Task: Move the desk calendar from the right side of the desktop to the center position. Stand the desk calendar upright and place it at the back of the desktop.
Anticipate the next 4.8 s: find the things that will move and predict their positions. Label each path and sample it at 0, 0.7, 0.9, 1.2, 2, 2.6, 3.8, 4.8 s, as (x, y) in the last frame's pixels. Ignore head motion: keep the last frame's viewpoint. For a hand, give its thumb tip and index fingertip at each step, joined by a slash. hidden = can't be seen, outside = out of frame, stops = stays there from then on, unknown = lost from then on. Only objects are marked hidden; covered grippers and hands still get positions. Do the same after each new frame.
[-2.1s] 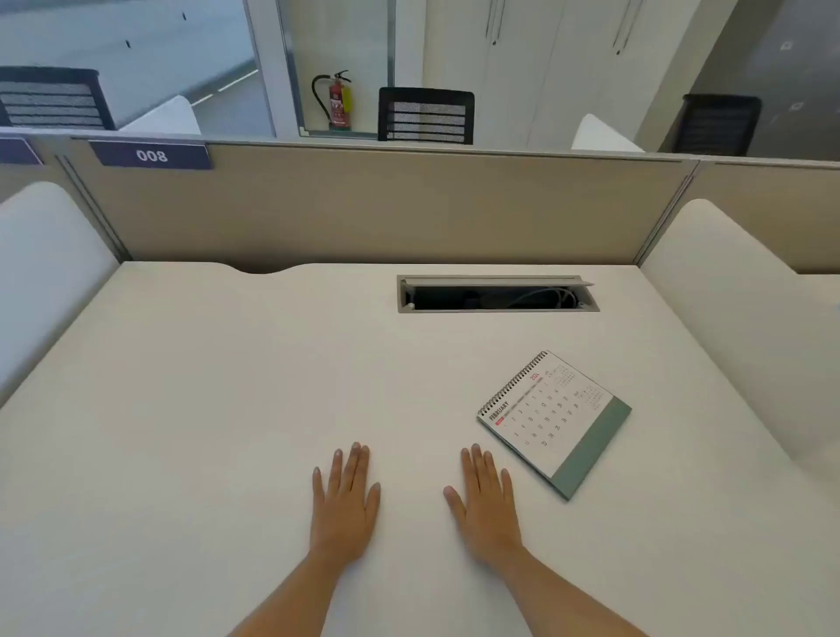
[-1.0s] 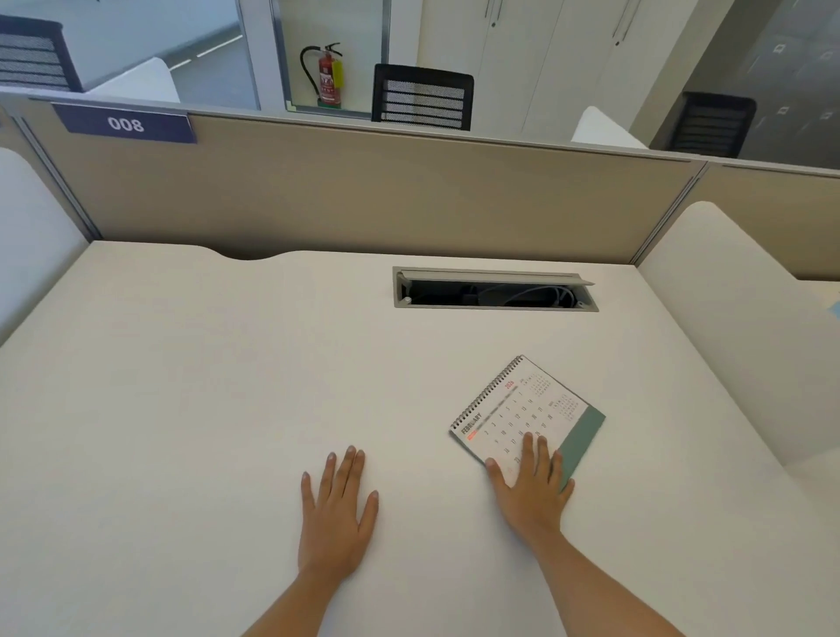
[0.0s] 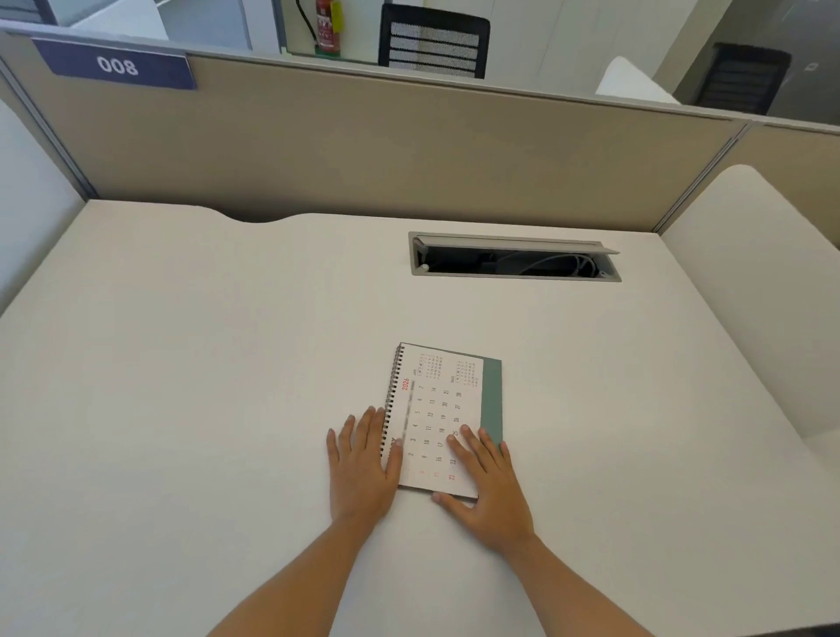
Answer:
spiral-bound desk calendar: (442, 422) (441, 399) (421, 372) (401, 337) (393, 410) (380, 416) (344, 230) (347, 229)
left hand: (395, 442)/(378, 412) (407, 375)/(409, 413) (388, 352)/(404, 372) (354, 313)/(385, 345) (332, 410)/(330, 402) (317, 393)/(295, 393) (307, 213)/(296, 230) (303, 245)/(268, 247)
right hand: (434, 491)/(452, 436) (441, 474)/(449, 419) (447, 445)/(441, 388) (439, 367)/(442, 349) (437, 416)/(457, 387) (427, 428)/(441, 415) (390, 244)/(394, 234) (392, 248)/(409, 243)

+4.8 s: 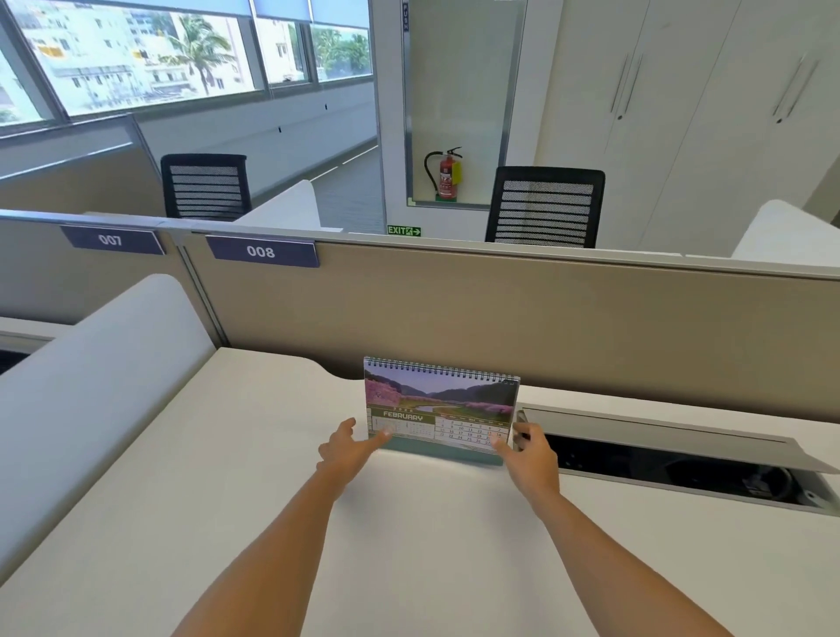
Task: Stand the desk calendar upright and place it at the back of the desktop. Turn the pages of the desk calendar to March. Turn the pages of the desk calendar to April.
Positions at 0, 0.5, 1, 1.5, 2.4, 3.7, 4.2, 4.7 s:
left hand: (388, 428)/(353, 420) (377, 531)/(349, 490) (365, 565)/(353, 517) (365, 564)/(353, 516) (365, 563)/(354, 516) (376, 450)/(342, 426) (407, 428)/(386, 401) (383, 424)/(373, 413)
right hand: (490, 437)/(512, 428) (471, 520)/(505, 477) (463, 486)/(507, 441) (462, 476)/(507, 442) (491, 466)/(506, 457) (492, 448)/(525, 424) (469, 454)/(503, 423) (488, 447)/(496, 442)

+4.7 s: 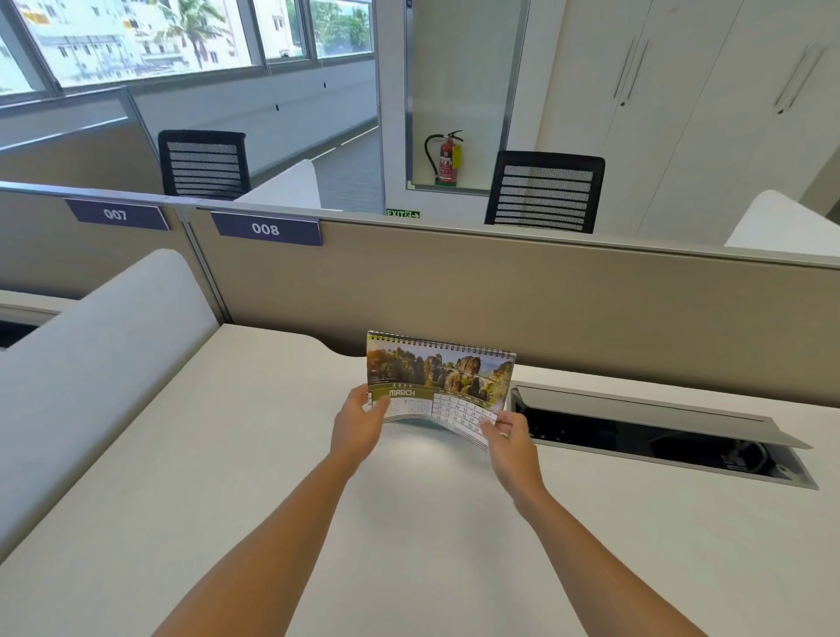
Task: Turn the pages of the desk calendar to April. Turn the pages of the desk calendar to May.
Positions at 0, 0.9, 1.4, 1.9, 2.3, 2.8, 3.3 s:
left hand: (385, 396)/(375, 386) (382, 326)/(377, 314) (388, 399)/(386, 375) (375, 394)/(367, 394) (308, 314)/(384, 340) (395, 362)/(382, 325) (401, 368)/(381, 318)
right hand: (484, 418)/(492, 414) (491, 382)/(522, 349) (463, 431)/(501, 401) (485, 423)/(506, 407) (557, 351)/(489, 354) (476, 395)/(499, 343) (478, 414)/(503, 352)

